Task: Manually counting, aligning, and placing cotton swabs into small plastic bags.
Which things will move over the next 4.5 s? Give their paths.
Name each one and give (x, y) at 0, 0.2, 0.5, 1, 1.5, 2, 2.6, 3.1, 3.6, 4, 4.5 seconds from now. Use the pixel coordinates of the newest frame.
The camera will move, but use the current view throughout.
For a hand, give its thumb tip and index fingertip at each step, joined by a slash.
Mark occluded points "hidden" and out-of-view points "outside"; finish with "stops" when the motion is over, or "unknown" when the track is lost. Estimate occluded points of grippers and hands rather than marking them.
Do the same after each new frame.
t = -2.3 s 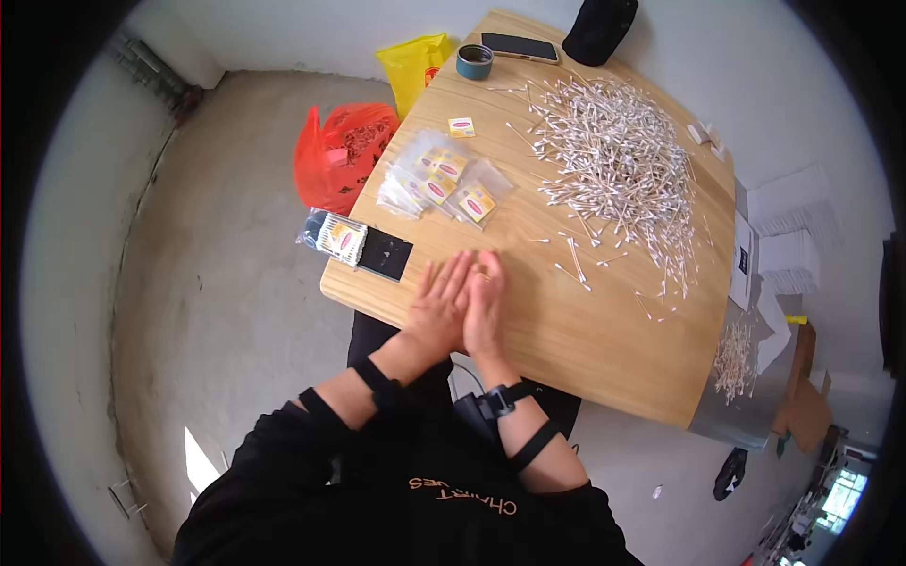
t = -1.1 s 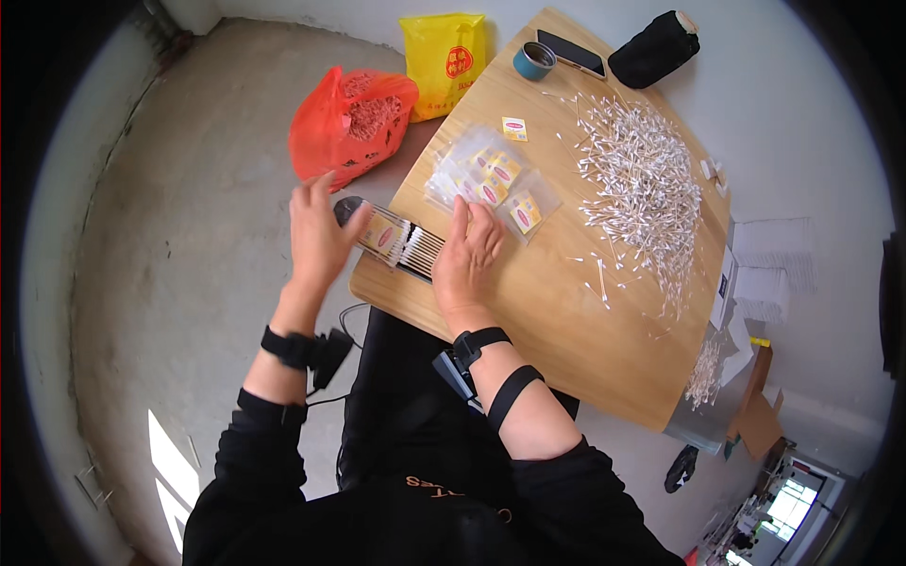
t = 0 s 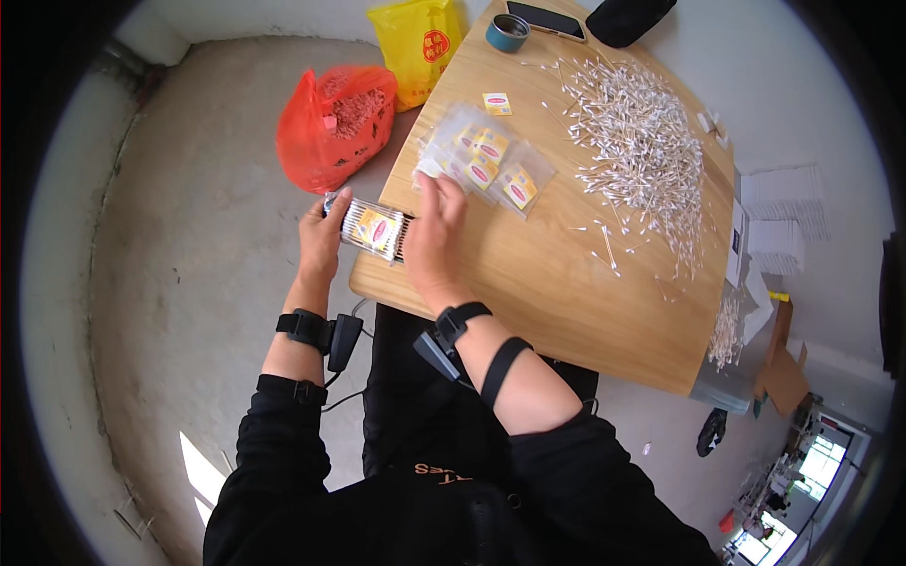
left hand: (346, 191)/(351, 198) (338, 186)/(349, 197) (340, 190)/(348, 197) (334, 192)/(337, 197) (487, 262)/(490, 218) (555, 288)/(560, 225) (576, 331)/(605, 280) (562, 306)/(584, 262) (555, 301)/(576, 260) (557, 297)/(580, 263) unknown
right hand: (414, 210)/(425, 174) (430, 226)/(449, 199) (388, 216)/(415, 189) (379, 215)/(400, 189) (609, 281)/(624, 271) (604, 276)/(608, 268) (622, 297)/(627, 291) (635, 293)/(638, 283) (651, 265)/(651, 269) (664, 263)/(662, 261) (654, 256)/(653, 257)

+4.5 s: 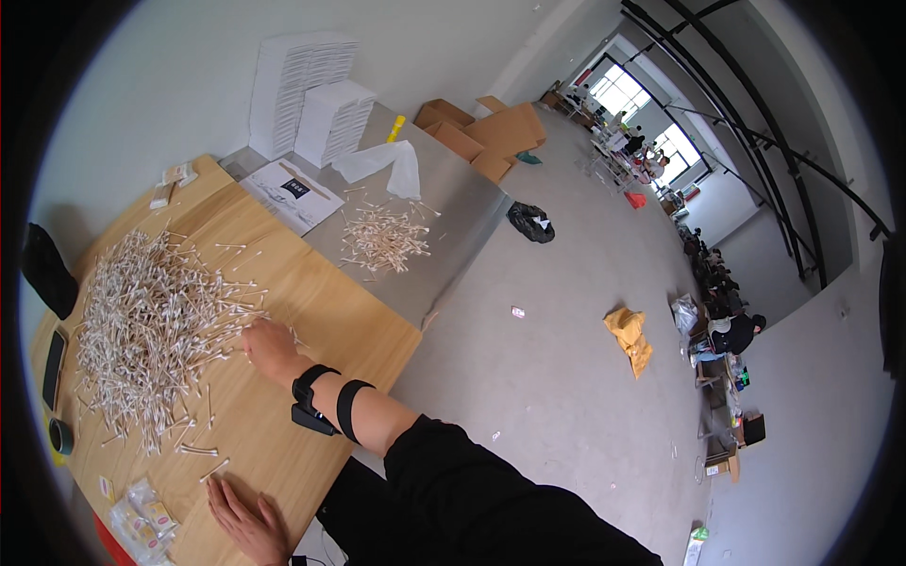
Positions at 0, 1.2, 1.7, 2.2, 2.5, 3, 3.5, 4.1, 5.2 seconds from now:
small bunch of loose cotton swabs: (271, 361) (271, 361) (275, 351) (261, 364) (267, 360) (302, 332) (314, 323) (314, 323) hidden
right hand: (252, 344)/(252, 347) (282, 339)/(275, 336) (299, 340)/(299, 326) (258, 391)/(253, 355) (255, 380)/(244, 369) (296, 357)/(283, 342) (237, 411)/(235, 369) (312, 386)/(292, 348) (240, 482)/(234, 474)

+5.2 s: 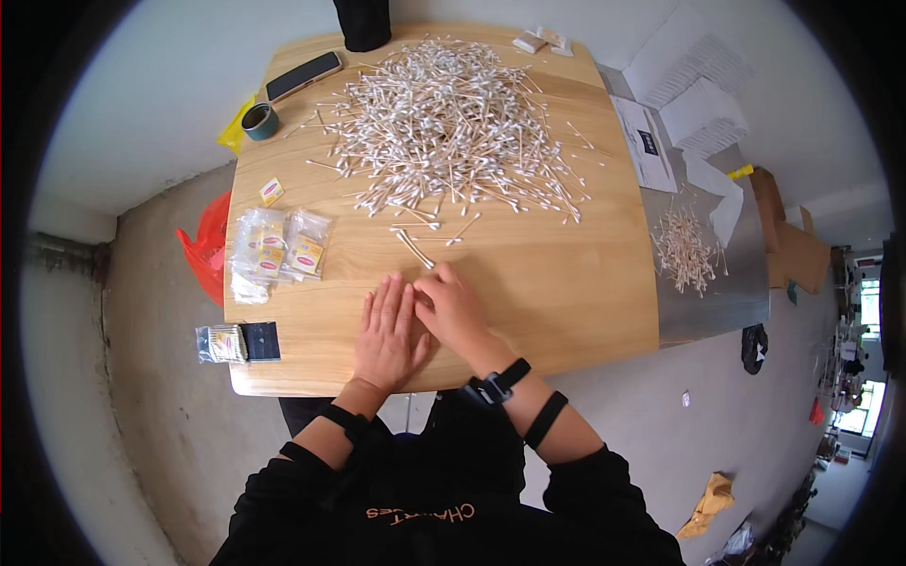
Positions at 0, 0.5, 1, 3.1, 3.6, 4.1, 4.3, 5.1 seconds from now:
right hand: (416, 301)/(419, 291) (432, 296)/(432, 283) (433, 273)/(435, 268) (494, 265)/(499, 253) (429, 234)/(429, 218) (434, 216)/(438, 194) (441, 217)/(442, 202) (453, 266)/(457, 261)

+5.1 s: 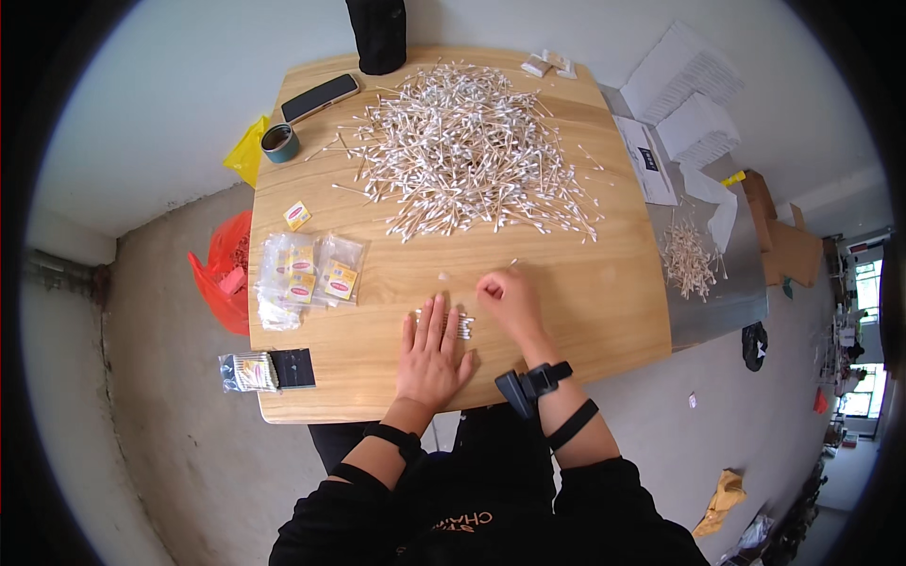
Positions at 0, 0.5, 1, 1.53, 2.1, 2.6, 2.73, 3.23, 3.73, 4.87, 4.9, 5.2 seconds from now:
right hand: (479, 289)/(482, 284) (516, 245)/(520, 240) (492, 255)/(495, 255) (493, 260)/(494, 250) (505, 289)/(507, 278) (486, 281)/(490, 268) (484, 283)/(488, 276) (489, 259)/(492, 248) (500, 275)/(507, 260) (468, 309)/(472, 304) (468, 309)/(471, 305) (482, 294)/(485, 298)

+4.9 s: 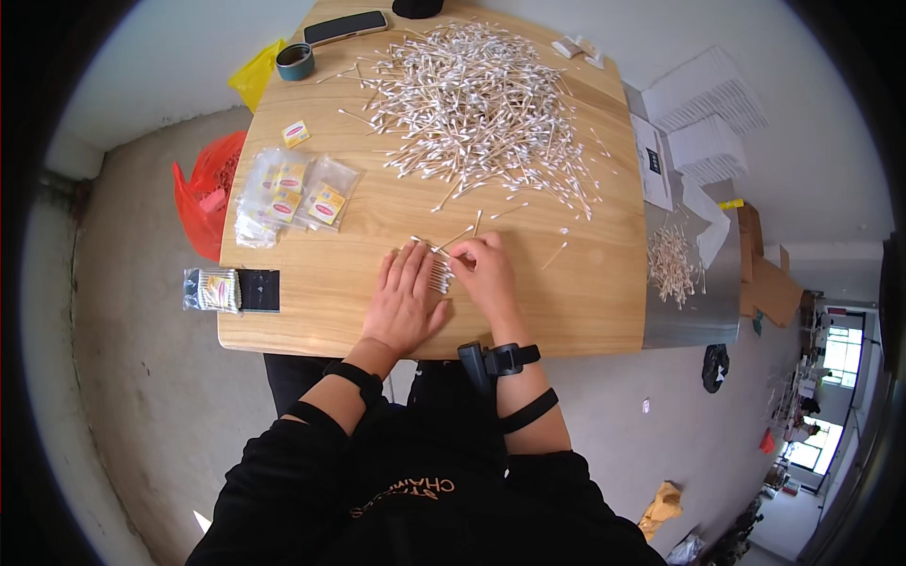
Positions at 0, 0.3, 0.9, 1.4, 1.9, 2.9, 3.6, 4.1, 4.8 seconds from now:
row of aligned cotton swabs: (436, 273) (441, 272) (440, 273) (439, 275) (443, 273) (415, 276) (418, 278) (355, 293) (282, 285)
right hand: (451, 259)/(456, 255) (469, 247)/(470, 252) (491, 238)/(499, 246) (451, 246)/(454, 233) (479, 246)/(482, 239) (490, 262)/(484, 237) (457, 261)/(444, 232) (358, 274)/(367, 248) (306, 255)/(308, 221)

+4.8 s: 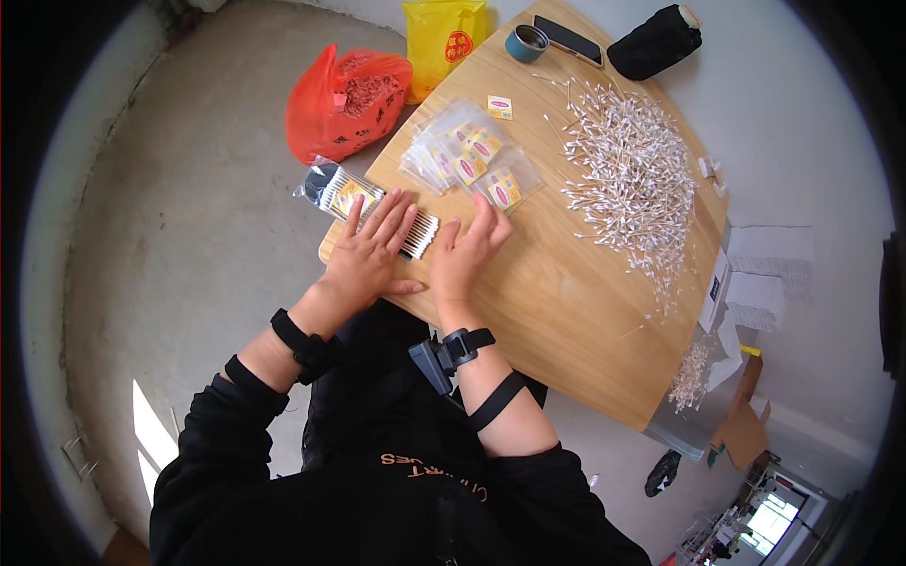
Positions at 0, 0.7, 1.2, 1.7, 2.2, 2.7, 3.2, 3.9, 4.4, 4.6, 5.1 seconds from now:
small labeled plastic bag of cotton swabs: (341, 191) (341, 191) (341, 191) (341, 191) (341, 191) (341, 191) (355, 203) stops
row of aligned cotton swabs: (415, 233) (397, 224) (410, 229) (413, 236) (415, 234) (407, 226) (393, 225) (378, 216) (387, 219) hidden hidden
left hand: (419, 290)/(409, 206) (371, 246)/(372, 185) (404, 268)/(410, 212) (414, 289)/(404, 214) (418, 302)/(410, 211) (413, 300)/(408, 216) (337, 163)/(333, 172) (343, 166)/(345, 180) (340, 163)/(342, 177) (343, 162)/(346, 173) (336, 159)/(339, 176)
right hand: (458, 221)/(480, 194) (435, 206)/(437, 170) (430, 201)/(438, 173) (503, 251)/(530, 219) (447, 212)/(469, 176) (421, 204)/(442, 172) (429, 200)/(436, 170) (399, 189)/(410, 157) (397, 206)/(426, 185) (386, 192)/(410, 175) (386, 192)/(411, 174)

